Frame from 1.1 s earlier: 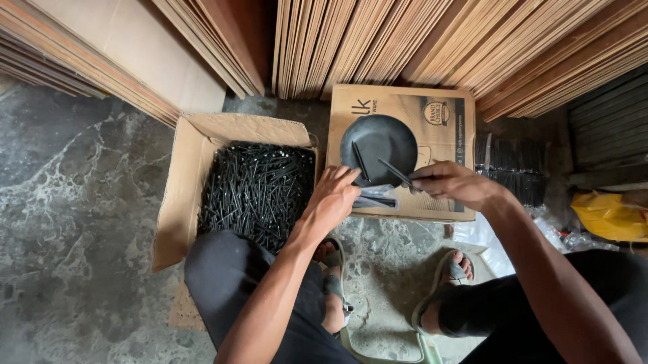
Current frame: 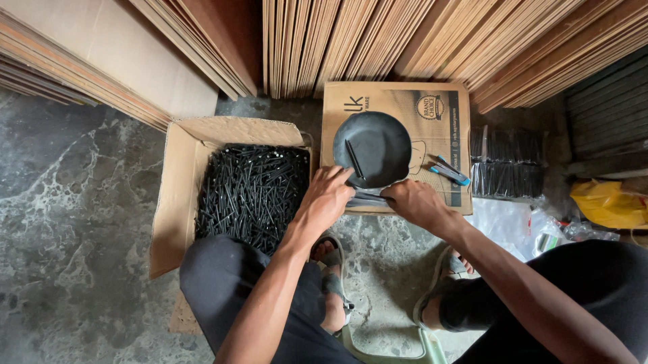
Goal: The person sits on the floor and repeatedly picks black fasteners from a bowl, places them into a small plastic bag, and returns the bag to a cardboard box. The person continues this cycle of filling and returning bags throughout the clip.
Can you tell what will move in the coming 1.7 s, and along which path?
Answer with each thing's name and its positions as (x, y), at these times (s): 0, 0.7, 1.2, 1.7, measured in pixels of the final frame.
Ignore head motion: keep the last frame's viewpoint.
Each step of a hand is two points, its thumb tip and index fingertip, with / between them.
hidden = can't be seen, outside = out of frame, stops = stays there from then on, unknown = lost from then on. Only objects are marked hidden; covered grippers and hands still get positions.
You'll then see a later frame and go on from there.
right hand: (390, 201)/(385, 201) (393, 196)/(386, 199) (364, 169)/(371, 163) (369, 170)/(377, 169)

